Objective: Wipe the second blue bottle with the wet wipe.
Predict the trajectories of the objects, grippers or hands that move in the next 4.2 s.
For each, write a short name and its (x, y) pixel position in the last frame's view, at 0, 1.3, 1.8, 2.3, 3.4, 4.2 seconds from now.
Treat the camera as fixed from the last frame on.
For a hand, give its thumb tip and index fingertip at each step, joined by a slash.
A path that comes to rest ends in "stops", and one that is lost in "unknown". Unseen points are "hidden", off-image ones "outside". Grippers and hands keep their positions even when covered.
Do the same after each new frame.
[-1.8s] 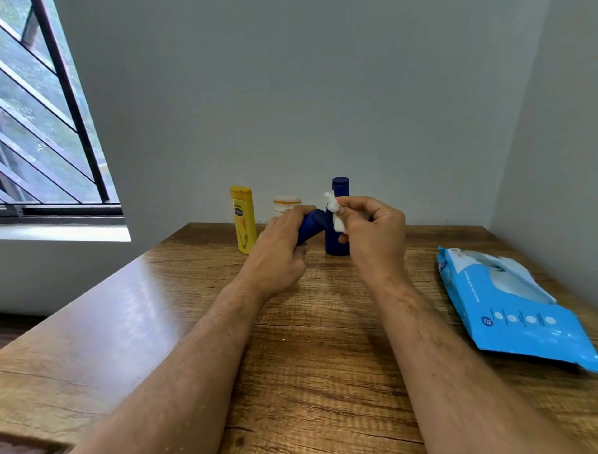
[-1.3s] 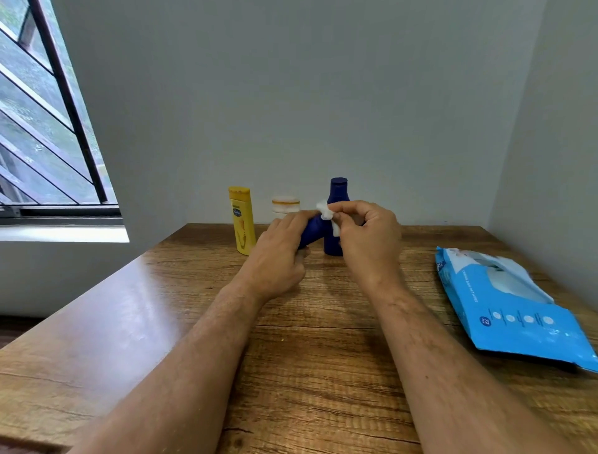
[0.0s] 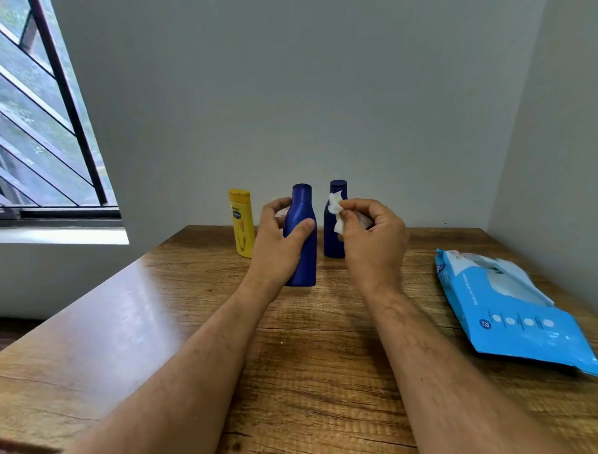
dark blue lotion bottle: (302, 238) (312, 242) (283, 226) (275, 219) (274, 214) (271, 210)
crumpled white wet wipe: (336, 211) (340, 206) (294, 250) (291, 242) (310, 225) (306, 234)
left hand: (311, 217)/(294, 197) (311, 218)/(327, 223) (272, 205)/(295, 210) (271, 193)/(269, 197) (273, 209)/(274, 204) (265, 208)/(270, 205)
right hand: (345, 207)/(341, 198) (346, 204)/(345, 196) (302, 246)/(295, 239) (300, 241)/(294, 233) (315, 220)/(316, 209) (306, 232)/(309, 227)

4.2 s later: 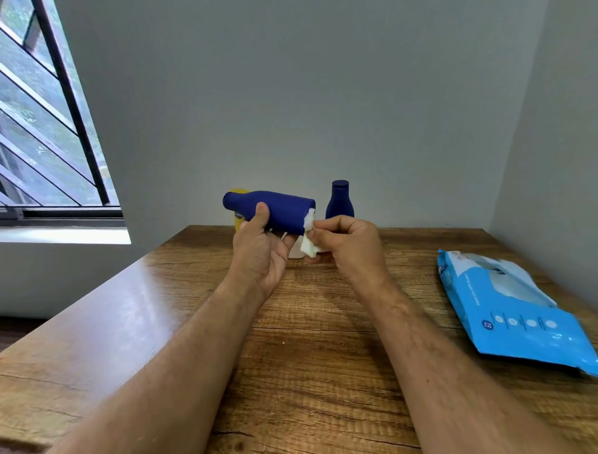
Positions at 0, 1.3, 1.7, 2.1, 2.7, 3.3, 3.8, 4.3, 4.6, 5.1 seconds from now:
dark blue lotion bottle: (274, 210) (268, 225) (291, 228) (316, 244) (315, 238) (312, 238) (346, 231) (392, 223) (398, 217) (398, 215)
crumpled white wet wipe: (308, 234) (316, 231) (315, 234) (338, 214) (339, 214) (360, 213) (408, 220) (425, 217) stops
left hand: (268, 208)/(272, 204) (264, 192)/(270, 204) (278, 209)/(308, 207) (313, 226)/(327, 223) (343, 246)/(304, 212) (338, 239)/(300, 226) (363, 256)/(329, 235) (386, 245)/(370, 237) (388, 241)/(374, 239) (387, 239)/(378, 239)
right hand: (309, 232)/(312, 227) (313, 230)/(316, 224) (315, 231)/(315, 227) (342, 209)/(340, 205) (345, 208)/(343, 203) (368, 208)/(365, 201) (418, 215)/(420, 210) (438, 219)/(439, 211) (436, 219)/(437, 212) (432, 218)/(432, 212)

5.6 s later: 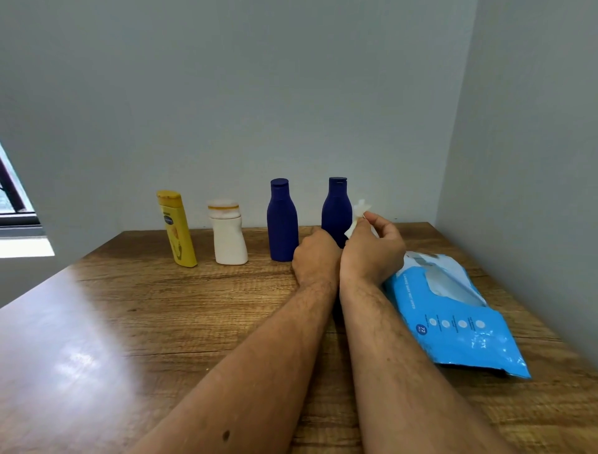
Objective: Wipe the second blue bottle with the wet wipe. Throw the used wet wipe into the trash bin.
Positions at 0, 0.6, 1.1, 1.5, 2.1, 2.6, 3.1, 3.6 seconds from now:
crumpled white wet wipe: (358, 215) (357, 215) (305, 228) (238, 257) outside outside outside hidden
left hand: (329, 241)/(325, 241) (323, 251)/(320, 247) (269, 272)/(263, 259) (152, 283)/(159, 257) outside outside outside outside
right hand: (369, 216)/(369, 210) (369, 217)/(371, 209) (316, 221)/(315, 214) (249, 249)/(244, 241) outside outside outside outside

